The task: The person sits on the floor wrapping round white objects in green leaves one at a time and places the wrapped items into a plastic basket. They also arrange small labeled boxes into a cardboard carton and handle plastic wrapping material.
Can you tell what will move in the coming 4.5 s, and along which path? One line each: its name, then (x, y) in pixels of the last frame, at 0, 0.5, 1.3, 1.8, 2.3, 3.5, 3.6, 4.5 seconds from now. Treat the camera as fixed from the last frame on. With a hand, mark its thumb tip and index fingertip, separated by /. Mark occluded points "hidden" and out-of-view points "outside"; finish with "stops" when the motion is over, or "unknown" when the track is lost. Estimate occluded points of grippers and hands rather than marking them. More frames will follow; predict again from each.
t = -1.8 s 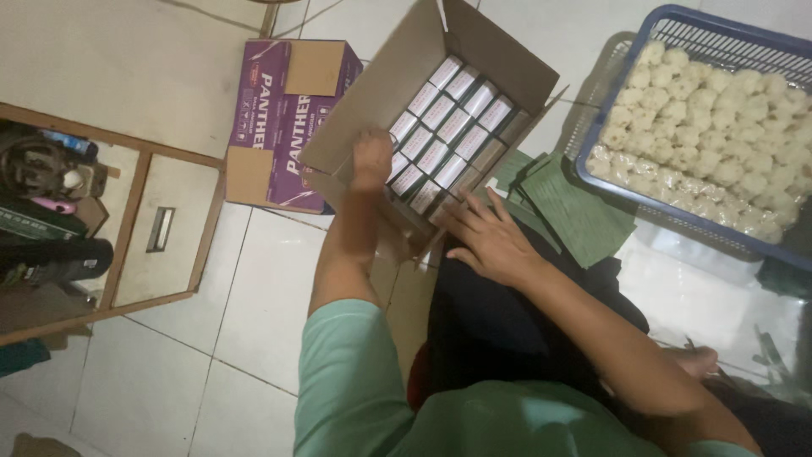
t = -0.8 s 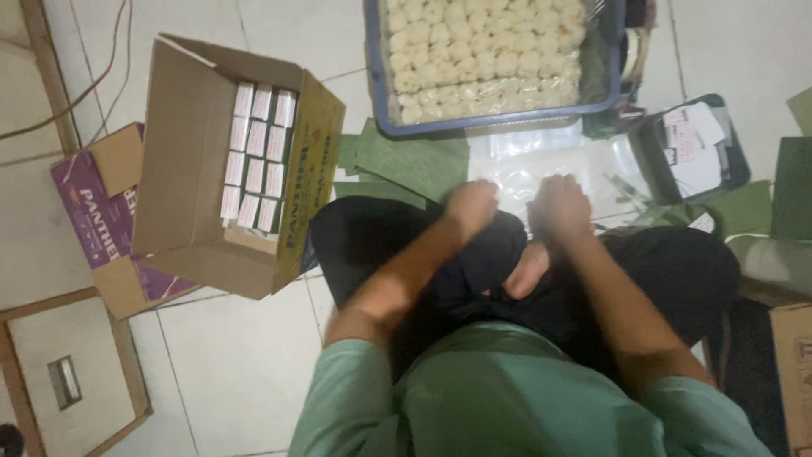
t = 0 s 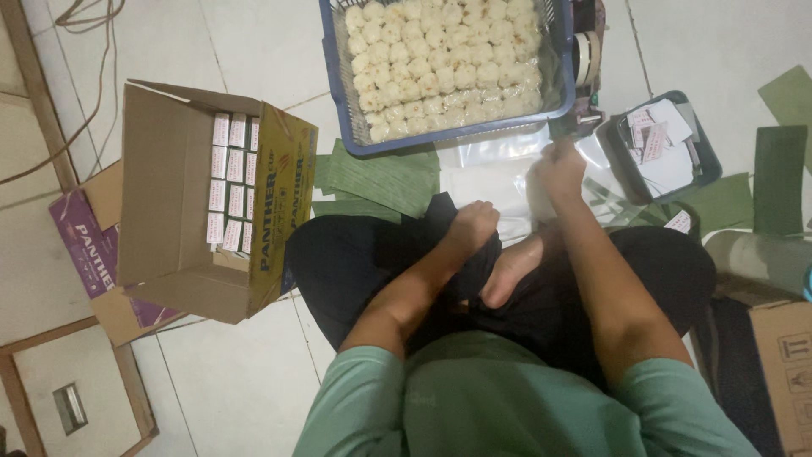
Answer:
clear plastic sheet: (514, 190) (489, 207) (467, 199) (383, 46) (408, 70) (369, 74) (388, 88) (431, 197)
left hand: (499, 220)/(498, 218) (475, 192)/(474, 182) (432, 216)/(442, 203) (350, 45)/(350, 25) (352, 28)/(353, 31) (394, 119)/(393, 97) (409, 132)/(402, 101) (422, 183)/(436, 144)
right hand: (541, 139)/(548, 128) (494, 197)/(502, 156) (500, 172)/(506, 166) (507, 185)/(514, 155) (489, 197)/(488, 177) (501, 202)/(499, 187) (501, 194)/(500, 181) (447, 219)/(441, 199)

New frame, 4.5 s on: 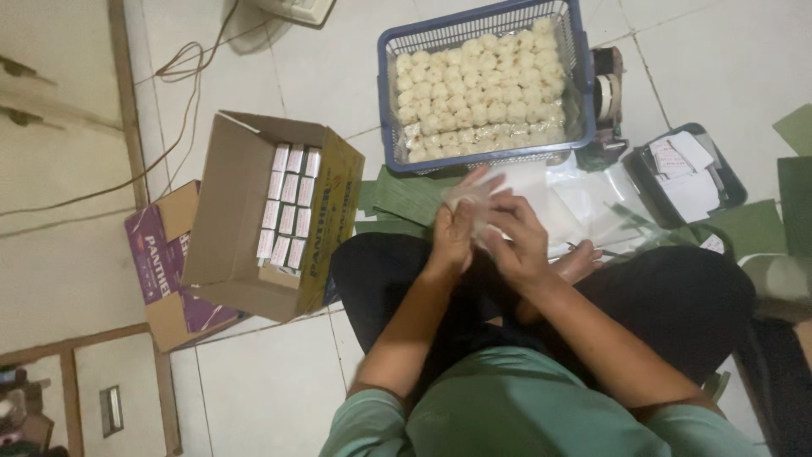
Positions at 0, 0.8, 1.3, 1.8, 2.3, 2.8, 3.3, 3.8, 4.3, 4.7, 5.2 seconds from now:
clear plastic sheet: (472, 209) (483, 220) (504, 232) (491, 241) (482, 225) hidden hidden hidden hidden hidden hidden
round white cake: (475, 221) (475, 214) (502, 234) (493, 242) (482, 224) hidden hidden hidden hidden hidden hidden
green leaf wrapper: hidden hidden hidden (381, 198) (450, 228) (488, 239) (491, 214) (490, 207) (474, 196) (517, 207) (509, 224)
left hand: (464, 196)/(476, 165) (488, 217)/(468, 180) (492, 218)/(486, 202) (391, 195)/(376, 190) (425, 215)/(443, 207) (466, 214)/(475, 184) (495, 219)/(480, 189) (489, 210)/(480, 185) (477, 202)/(467, 184) (522, 211)/(516, 194) (511, 228)/(504, 201)
right hand: (487, 230)/(481, 210) (492, 234)/(495, 204) (493, 243)/(508, 208) (504, 247)/(496, 237) (491, 223)/(490, 210) (501, 229)/(503, 218) (500, 220)/(496, 208) (519, 222)/(513, 221) (600, 240)/(604, 233) (527, 247)/(530, 213) (513, 243)/(518, 230)

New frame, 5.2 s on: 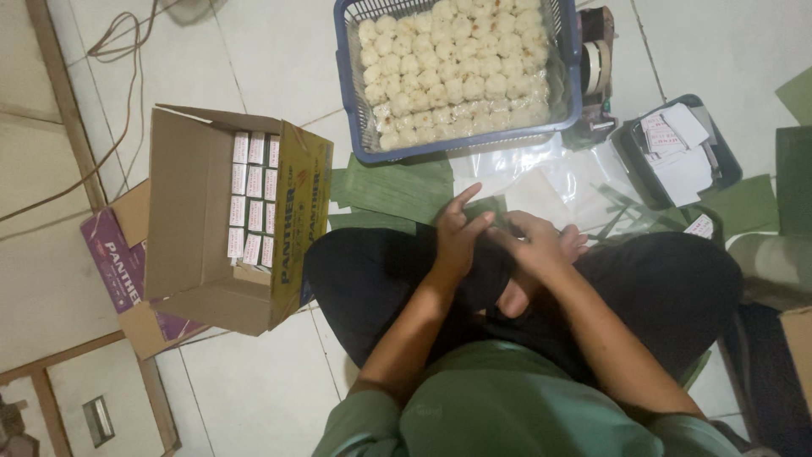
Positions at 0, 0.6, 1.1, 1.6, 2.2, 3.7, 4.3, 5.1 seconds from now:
green leaf wrapper: (487, 212) (514, 187) (513, 188) (503, 184) (522, 170) (487, 193) (474, 211) (483, 213)
left hand: (488, 218)/(481, 187) (495, 155)/(466, 143) (488, 163)/(459, 153) (500, 184)/(496, 170) (491, 150)/(452, 141) (494, 198)/(489, 176) (483, 205)/(478, 186) (490, 207)/(483, 178)
right hand: (491, 233)/(497, 217) (511, 181)/(523, 158) (513, 181)/(519, 158) (507, 188)/(517, 175) (522, 161)/(535, 161) (512, 195)/(513, 187) (639, 136)/(641, 130) (664, 125)/(674, 122)

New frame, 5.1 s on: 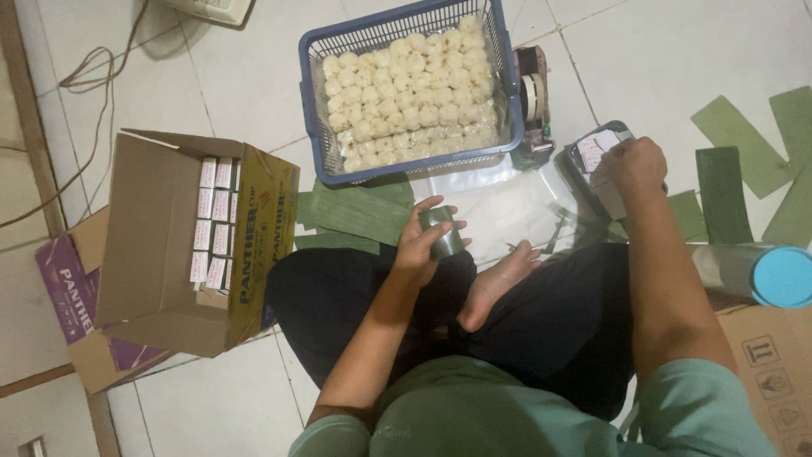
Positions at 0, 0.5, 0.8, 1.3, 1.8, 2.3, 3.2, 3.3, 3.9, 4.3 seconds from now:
green leaf wrapper: (441, 231) (438, 231) (435, 230) (435, 235) (438, 230) (416, 230) (394, 228) (398, 226) (451, 231) (463, 217)
white printed paper label: hidden hidden hidden (598, 172) (605, 186) (450, 241) (407, 227) (411, 220) hidden hidden
left hand: (448, 226)/(441, 199) (444, 223)/(437, 198) (439, 225)/(434, 199) (440, 229)/(435, 202) (443, 224)/(432, 198) (428, 226)/(416, 197) (407, 229)/(396, 197) (410, 230)/(401, 194) (441, 224)/(445, 217) (457, 225)/(456, 215)
right hand: (601, 151)/(610, 148) (597, 147)/(607, 148) (584, 170)/(613, 156) (587, 173)/(602, 167) (622, 153)/(626, 148) (459, 236)/(458, 223) (403, 260)/(414, 220) (415, 251)/(415, 221) (543, 143)/(550, 130) (539, 140)/(538, 136)

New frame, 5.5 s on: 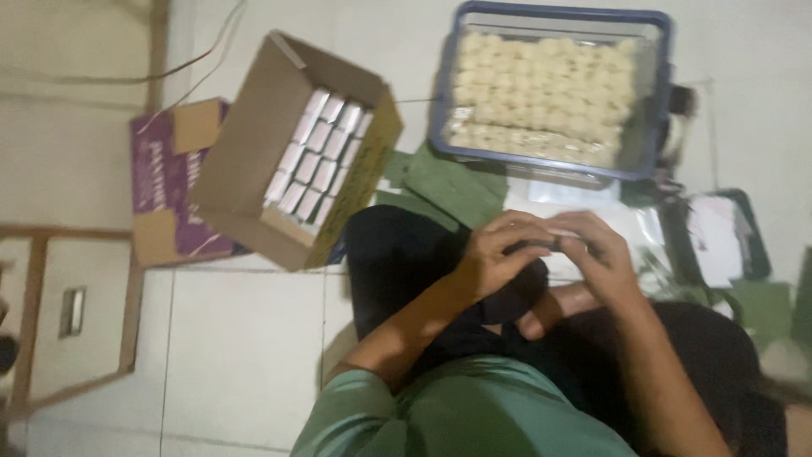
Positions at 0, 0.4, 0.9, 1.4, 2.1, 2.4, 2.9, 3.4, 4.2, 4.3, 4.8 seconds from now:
green leaf wrapper: (548, 239) (463, 196) (324, 193) (333, 218) (333, 218) hidden hidden hidden hidden hidden hidden
white printed paper label: hidden (465, 192) (323, 189) (333, 217) (333, 217) hidden hidden hidden hidden hidden hidden
clear plastic sheet: hidden hidden hidden hidden hidden hidden (579, 243) (553, 237) (478, 86) (481, 73) (471, 80)
open yellow cardboard carton: (297, 152) (297, 152) (313, 161) (316, 173) (316, 167) (303, 160) stops
left hand: (542, 255)/(548, 235) (459, 215)/(447, 186) (331, 206)/(313, 188) (345, 263)/(334, 248) (335, 256)/(331, 241) (355, 165)/(344, 161) (563, 254)/(542, 228) (541, 235)/(528, 221) (488, 117)/(496, 99) (481, 127)/(488, 106) (489, 128)/(488, 115)
right hand: (558, 245)/(548, 229) (491, 208)/(488, 155) (360, 246)/(354, 229) (382, 243)/(376, 239) (383, 254)/(372, 237) (421, 264)/(410, 241) (614, 239)/(615, 234) (579, 232)/(583, 221) (573, 231)/(577, 224) (574, 232)/(576, 226) (571, 232)/(571, 230)

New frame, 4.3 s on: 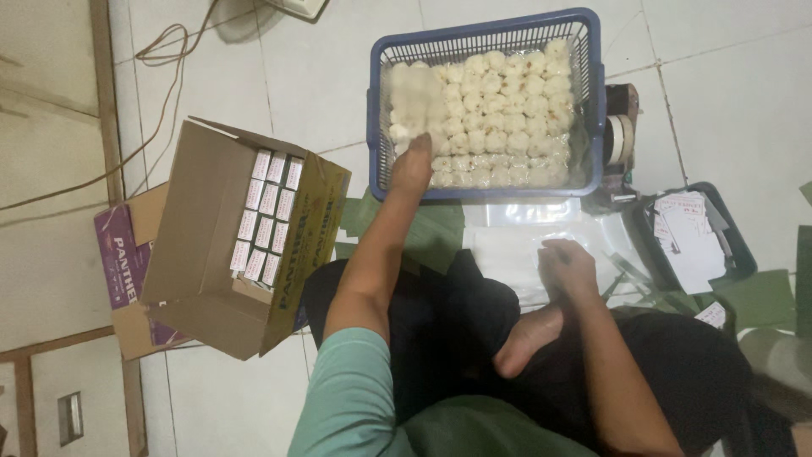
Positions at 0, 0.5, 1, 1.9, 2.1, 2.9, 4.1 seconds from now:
clear plastic sheet: (414, 99) (406, 108) (437, 181) (454, 277) (448, 286) (445, 309) (460, 262)
round white cake: hidden hidden (441, 174) (467, 270) (477, 271) (445, 298) (460, 268)
left hand: (426, 153)/(429, 131) (435, 152)/(431, 139) (443, 179)/(443, 157) (415, 259)/(456, 219) (439, 262)/(443, 225) (394, 279)/(456, 240) (477, 272)/(472, 236)
right hand: (540, 245)/(544, 236) (537, 247)/(538, 242) (531, 237)/(533, 226) (482, 283)/(487, 254) (495, 273)/(486, 262) (455, 312)/(463, 296) (477, 292)/(488, 264)

